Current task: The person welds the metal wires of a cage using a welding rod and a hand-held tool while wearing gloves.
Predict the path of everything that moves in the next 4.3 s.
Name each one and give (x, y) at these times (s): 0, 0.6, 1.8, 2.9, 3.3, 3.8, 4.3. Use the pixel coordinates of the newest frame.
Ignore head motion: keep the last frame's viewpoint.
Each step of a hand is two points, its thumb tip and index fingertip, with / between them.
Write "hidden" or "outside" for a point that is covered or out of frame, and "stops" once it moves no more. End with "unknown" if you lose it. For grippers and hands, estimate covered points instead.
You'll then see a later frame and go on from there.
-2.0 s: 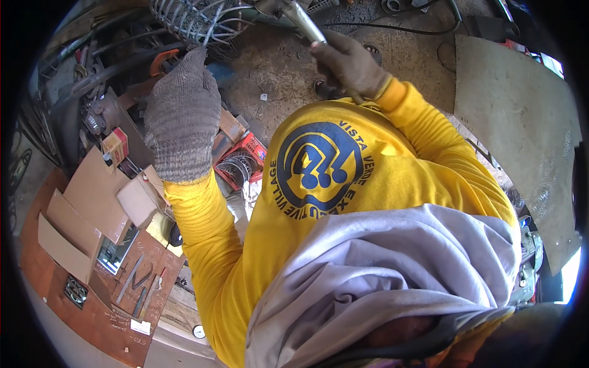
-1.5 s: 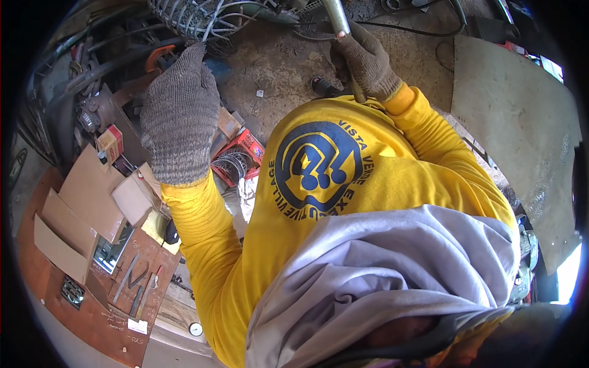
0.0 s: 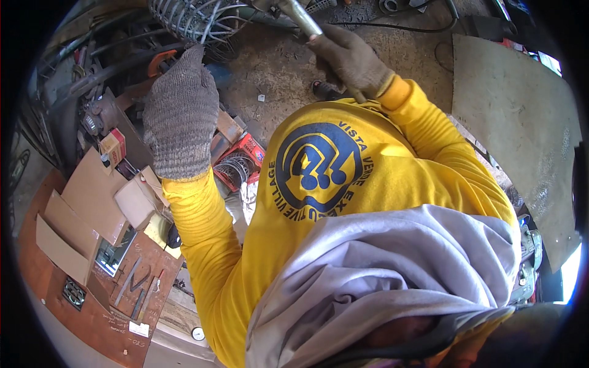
metal-handled hammer: (300, 18) (327, 18) (341, 17) (304, 14) (319, 5) outside outside
thin metal rod: (208, 26) (209, 29) (204, 30) (212, 20) (211, 20) (195, 22) (190, 27)
left hand: (199, 71)/(195, 51) (200, 71)/(197, 52) (199, 69)/(192, 50) (203, 66)/(198, 48) (198, 69)/(192, 48) (187, 68)/(180, 50) (184, 75)/(178, 57)
right hand: (309, 42)/(308, 41) (333, 34)/(325, 40) (341, 36)/(340, 38) (305, 38)/(307, 34) (317, 24)/(317, 19) (312, 10)/(312, 10) (311, 11)/(311, 16)

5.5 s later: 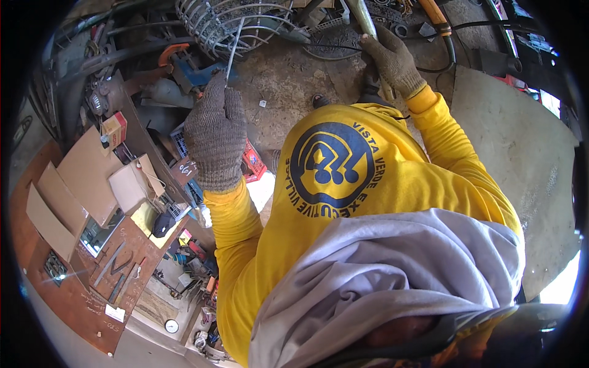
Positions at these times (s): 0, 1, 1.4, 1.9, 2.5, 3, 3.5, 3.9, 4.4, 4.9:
metal-handled hammer: (363, 18) (314, 56) (311, 50) (334, 25) (357, 18) (295, 8) stops
thin metal rod: (235, 49) (226, 61) (229, 56) (228, 57) (229, 24) (224, 26) (216, 43) (228, 32) (232, 20) (200, 42)
rounded wire cage: (228, 22) (228, 22) (228, 22) (228, 22) (228, 22) (219, 24) (214, 37) (224, 27) (197, 31) (197, 31)
left hand: (230, 93)/(221, 77) (222, 99)/(216, 84) (226, 95)/(219, 80) (225, 97)/(217, 80) (228, 67)/(220, 48) (228, 63)/(219, 50) (222, 69)/(211, 61) (233, 62)/(222, 52) (241, 41)/(230, 41) (209, 64)/(196, 60)
right hand: (359, 37)/(360, 35) (339, 70)/(331, 47) (336, 65)/(328, 41) (345, 46)/(347, 20) outside (287, 25)/(294, 10) (266, 32)/(260, 23) (291, 36)/(277, 25) (459, 45)/(447, 42) (360, 35)/(356, 27)

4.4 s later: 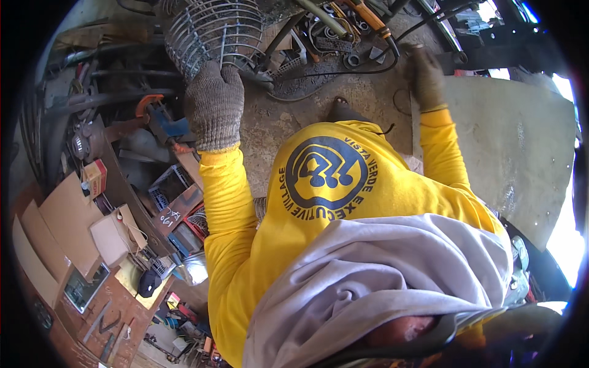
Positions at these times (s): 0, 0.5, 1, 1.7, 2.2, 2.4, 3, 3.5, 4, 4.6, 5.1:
thin metal rod: (224, 46) (193, 66) (188, 67) (192, 63) (193, 67) (193, 65) (188, 69) (186, 74) (195, 68) (195, 71) (196, 73)
welding electrode holder: hidden outside outside outside outside outside outside hidden hidden (321, 32) (307, 43)
left hand: (231, 65)/(220, 68) (201, 88)/(188, 85) (184, 88)/(175, 84) (186, 81)/(180, 77) (190, 84)/(182, 80) (188, 87)/(180, 83) (184, 93)/(178, 89) (183, 99)/(177, 94) (192, 94)/(184, 91) (199, 95)/(188, 93) (199, 99)/(188, 97)
right hand: (414, 48)/(404, 49) (339, 49)/(332, 45) (333, 70)/(328, 66) (452, 6)/(468, 15) outside/(464, 5) outside/(471, 10) outside/(450, 3) outside (432, 19)/(413, 2) (324, 69)/(320, 54) (314, 71)/(308, 68)

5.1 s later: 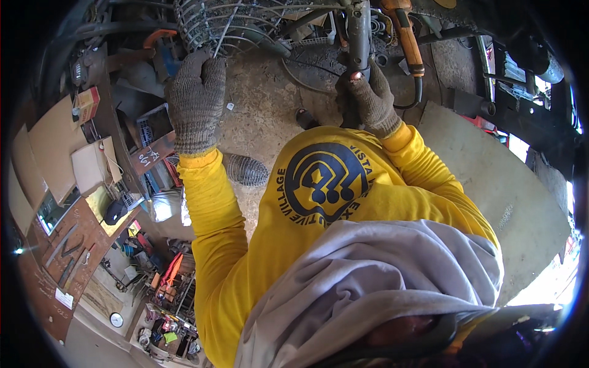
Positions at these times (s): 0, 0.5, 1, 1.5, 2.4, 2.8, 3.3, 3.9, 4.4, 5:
welding electrode holder: (358, 46) (351, 45) (345, 45) (344, 44) (346, 41) (346, 40) (338, 42) stops
right hand: (352, 73)/(344, 63) (344, 71)/(343, 62) (341, 69)/(340, 63) (338, 66)/(337, 64) (336, 65)/(332, 58) (343, 61)/(335, 56) (334, 63)/(329, 58) stops

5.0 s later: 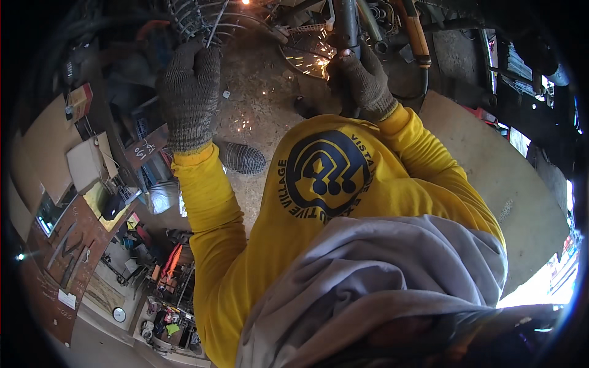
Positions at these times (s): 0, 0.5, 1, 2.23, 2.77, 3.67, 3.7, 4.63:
welding electrode holder: (348, 29) (344, 38) (340, 29) (338, 31) (338, 31) (343, 32) (344, 32) (557, 120)
left hand: (213, 51)/(203, 44) (210, 53)/(199, 45) (204, 49)/(194, 43) (202, 57)/(198, 45) (208, 48)/(199, 42) (214, 48)/(204, 43) (215, 48)/(204, 43) (209, 47)/(204, 41)
right hand: (341, 51)/(333, 45) (337, 51)/(330, 41) (332, 55)/(329, 42) stops

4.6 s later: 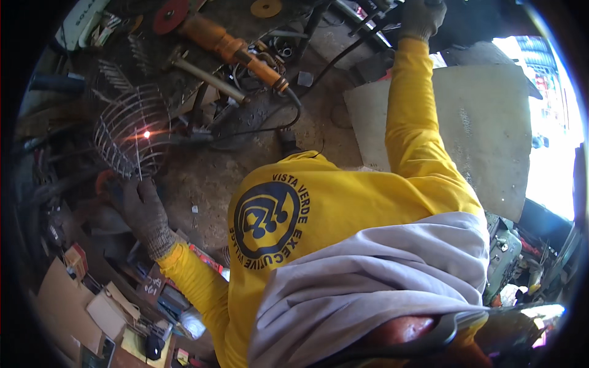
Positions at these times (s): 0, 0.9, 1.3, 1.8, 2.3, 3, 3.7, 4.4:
metal-handled hammer: (202, 75) (202, 75) (207, 103) (213, 128) (192, 143) (192, 142) (204, 136) (207, 147)
thin metal rod: (138, 161) (137, 153) (136, 152) (79, 159) (66, 116) (62, 114) stops
welding electrode holder: (425, 7) (371, 9) (371, 9) hidden hidden hidden hidden hidden
rounded wire cage: (132, 132) (132, 132) (132, 132) (132, 132) (124, 145) stops
left hand: (144, 182)/(139, 179) (149, 178)/(138, 178) (143, 185)/(135, 182) (95, 184)/(96, 179) (84, 132)/(77, 131) (77, 137)/(75, 133) stops
right hand: outside (240, 67)/(245, 29) (205, 88)/(204, 70) (213, 135)/(213, 113) (194, 157)/(197, 147) (192, 159)/(194, 147) (210, 146)/(202, 152) (209, 162)/(207, 163)

